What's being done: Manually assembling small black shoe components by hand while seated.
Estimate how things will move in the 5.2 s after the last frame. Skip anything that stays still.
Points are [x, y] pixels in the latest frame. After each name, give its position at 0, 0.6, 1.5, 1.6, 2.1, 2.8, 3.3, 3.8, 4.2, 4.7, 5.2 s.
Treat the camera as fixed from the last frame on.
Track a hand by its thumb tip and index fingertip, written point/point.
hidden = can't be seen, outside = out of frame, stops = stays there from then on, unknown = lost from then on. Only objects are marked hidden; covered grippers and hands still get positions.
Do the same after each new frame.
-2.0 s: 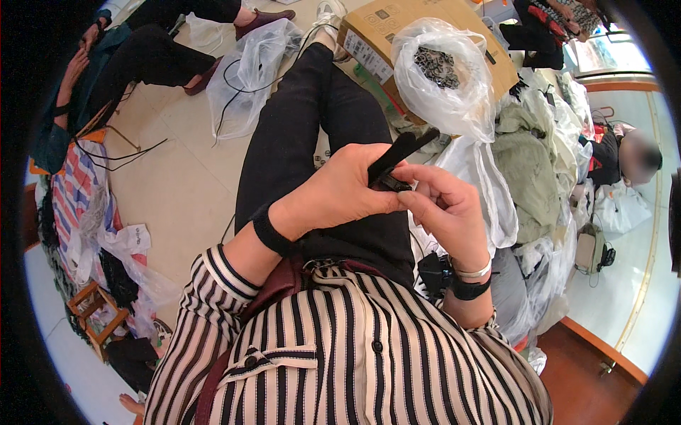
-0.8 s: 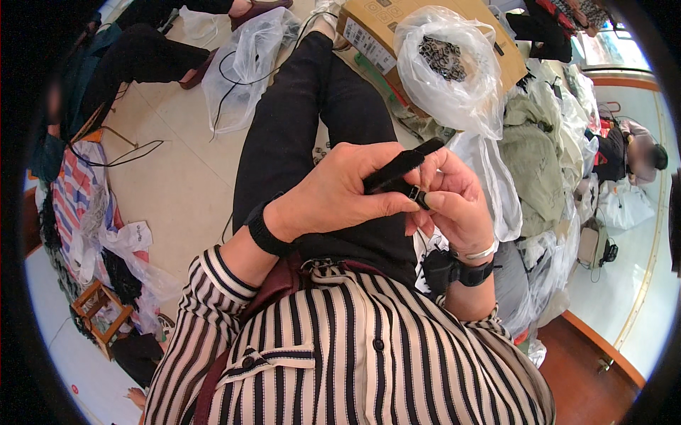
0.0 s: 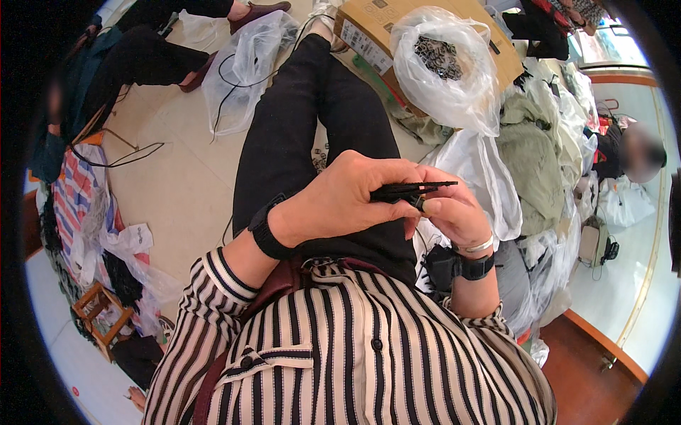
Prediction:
bunch of black straps: [402, 190] [400, 186] [397, 201] [398, 164] [407, 159] [387, 121] [313, 101] [313, 86] [329, 92] [335, 94] [338, 98]
black strap with buckle: [416, 201] [410, 200] [412, 214] [436, 196] [464, 261] hidden hidden hidden hidden hidden hidden
black strap: hidden hidden hidden hidden hidden [409, 158] [411, 111] [357, 103] [352, 130] [353, 131] [358, 134]
left hand: [413, 213]/[420, 189] [412, 216]/[412, 198] [410, 202]/[418, 200] [413, 185]/[415, 179] [414, 158]/[417, 170] [398, 141]/[402, 163] [332, 95]/[354, 96] [345, 95]/[361, 92] [350, 102]/[358, 92] [354, 108]/[356, 86] [359, 115]/[369, 99]
right hand: [426, 204]/[401, 183] [422, 198]/[401, 197] [420, 223]/[407, 224] [439, 217]/[429, 217] [462, 261]/[467, 261] [451, 138]/[439, 139] [482, 136]/[469, 134] [406, 129]/[398, 127] [442, 74]/[444, 63] [453, 57]/[449, 57] [462, 67]/[454, 66]

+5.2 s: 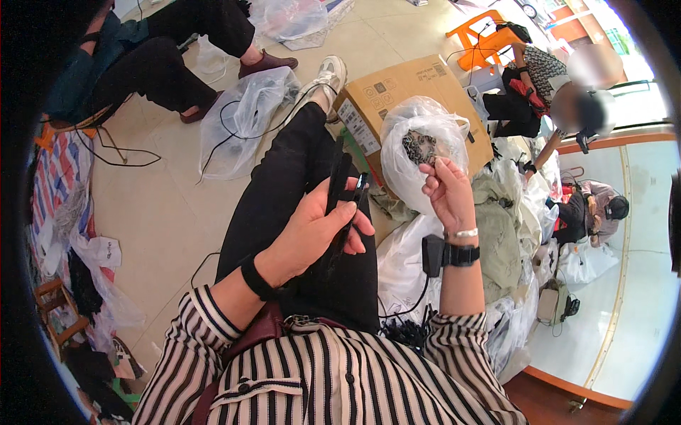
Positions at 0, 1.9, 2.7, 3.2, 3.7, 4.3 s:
bunch of black straps: [337, 183] [373, 211] [343, 206] [358, 206] [345, 204] [335, 205]
black strap: [349, 218] [386, 218] [356, 212] [372, 219] [356, 227] [342, 242]
small metal buckle: [431, 161] [399, 206] [357, 206] [360, 212] [363, 219] hidden
left hand: [353, 202]/[361, 187] [377, 230]/[386, 232] [356, 213]/[355, 227] [364, 217]/[369, 224] [356, 210]/[368, 218] [350, 217]/[350, 218]
right hand: [441, 160]/[434, 159] [413, 202]/[405, 202] [373, 205]/[367, 199] [383, 212]/[373, 207] [377, 213]/[362, 215] [367, 215]/[351, 213]

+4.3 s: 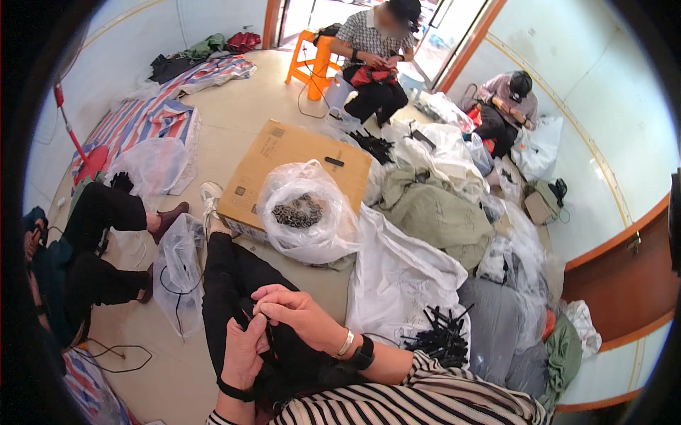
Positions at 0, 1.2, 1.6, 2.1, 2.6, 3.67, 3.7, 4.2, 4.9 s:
bunch of black straps: [246, 314] [254, 329] [308, 309] [262, 310] [247, 312] [262, 323] [263, 322] [258, 315] [279, 316]
black strap: [268, 336] [271, 325] [319, 314] [299, 315] [277, 316] [285, 329] [286, 328] [285, 328] [286, 318]
small metal buckle: hidden hidden hidden hidden [282, 313] [291, 326] [292, 325] [286, 314] [285, 309]
left hand: [261, 315]/[263, 315] [278, 329]/[272, 322] [318, 325]/[307, 316] [279, 312]/[278, 305] [281, 321]/[279, 306] [295, 336]/[287, 326] [295, 336]/[287, 325] [291, 328]/[286, 316] [290, 322]/[279, 318]
right hand: [267, 308]/[258, 313] [279, 309]/[273, 319] [319, 305]/[317, 309] [301, 286]/[294, 295] [296, 294]/[288, 301] [295, 320]/[291, 311] [295, 319]/[291, 311] [292, 319]/[290, 308] [295, 303]/[290, 299]

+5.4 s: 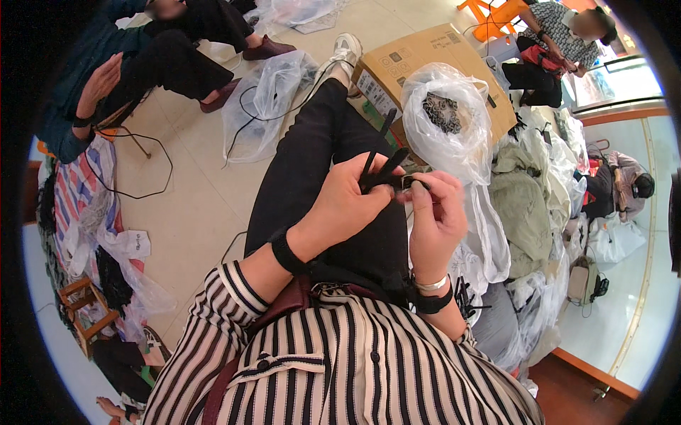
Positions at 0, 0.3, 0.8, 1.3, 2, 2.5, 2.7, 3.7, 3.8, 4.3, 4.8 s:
bunch of black straps: [377, 166] [375, 164] [370, 155] [371, 158] [393, 181] [376, 153] [378, 154] [393, 171] [396, 174] [389, 171] [392, 178]
small metal buckle: [406, 183] [403, 178] [403, 188] [407, 186] [401, 192] [393, 188] [390, 188] hidden hidden [395, 184] [394, 180]
left hand: [396, 190]/[400, 171] [398, 185]/[402, 167] [389, 189]/[401, 180] [400, 197]/[400, 177] [395, 198]/[402, 183] [391, 189]/[397, 181] [390, 189]/[391, 182] [393, 183]/[384, 179] stops
right hand: [413, 188]/[417, 179] [413, 185]/[418, 177] [414, 188]/[408, 182] [432, 176]/[419, 172] [429, 181]/[418, 178] [426, 179]/[416, 179] [423, 179]/[413, 179] [430, 180]/[420, 176] [431, 180]/[421, 176] [432, 181]/[422, 177] [405, 197]/[405, 184]

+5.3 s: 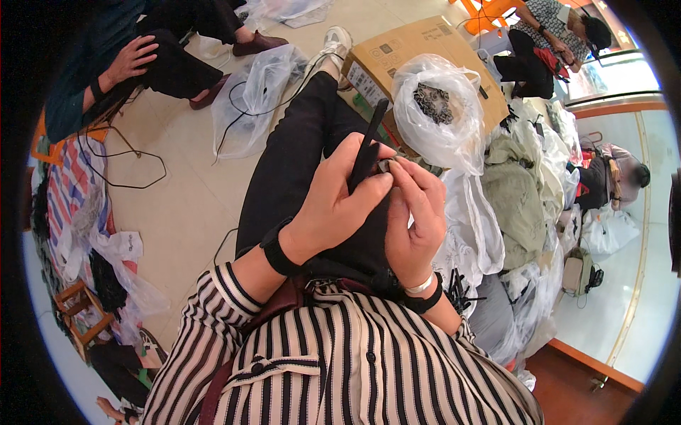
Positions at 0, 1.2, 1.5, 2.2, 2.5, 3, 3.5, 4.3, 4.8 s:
bunch of black straps: [365, 157] [377, 160] [388, 172] [391, 197] [399, 204] [402, 194] [390, 162] [402, 179] [378, 189]
black strap: [382, 167] [386, 189] [393, 200] [394, 214] [395, 215] [408, 205] [398, 204] [405, 224] [386, 215]
small metal buckle: [385, 166] [393, 188] [398, 200] [404, 216] [399, 218] [399, 210] [400, 203] [404, 216] [388, 221]
left hand: [379, 175]/[389, 157] [398, 200]/[401, 186] [398, 210]/[403, 196] [402, 226]/[401, 211] [400, 224]/[403, 202] [407, 218]/[417, 192] [398, 191]/[407, 184] [408, 199]/[408, 190] [391, 212]/[397, 203]
right hand: [403, 190]/[397, 167] [411, 193]/[402, 178] [423, 199]/[408, 193] [413, 211]/[412, 196] [403, 212]/[403, 195] [411, 205]/[398, 202] [409, 194]/[388, 186] [411, 205]/[397, 202] [393, 227]/[382, 231]

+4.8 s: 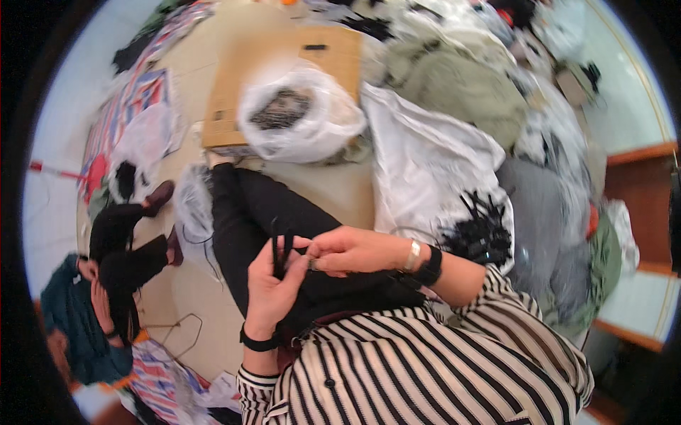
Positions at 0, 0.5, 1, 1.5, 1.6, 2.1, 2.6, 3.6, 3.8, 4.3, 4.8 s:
bunch of black straps: [281, 253] [279, 229] [304, 216] [279, 208] [278, 210] [238, 225] [261, 197] [255, 205] [248, 219] [236, 240] [243, 237]
black strap: hidden hidden hidden [293, 216] [294, 216] [261, 222] [274, 202] [265, 205] [260, 215] [247, 238] [256, 243]
small metal buckle: hidden hidden hidden hidden hidden hidden hidden hidden hidden [250, 217] [257, 233]
left hand: [308, 256]/[307, 245] [299, 233]/[303, 231] [303, 222]/[324, 237] [278, 221]/[321, 237] [276, 224]/[317, 236] [259, 238]/[259, 219] [275, 216]/[281, 205] [267, 213]/[274, 210] [256, 229]/[262, 225] [251, 247]/[259, 243] [259, 249]/[264, 246]
right hand: [321, 265]/[320, 271] [465, 212]/[460, 214] [429, 214]/[426, 206] [309, 208]/[303, 206] [304, 209]/[297, 206] [273, 216]/[268, 217] [318, 112]/[305, 103] [281, 152]/[276, 149] [261, 193]/[252, 186] [254, 211]/[243, 203] [256, 226]/[244, 224]

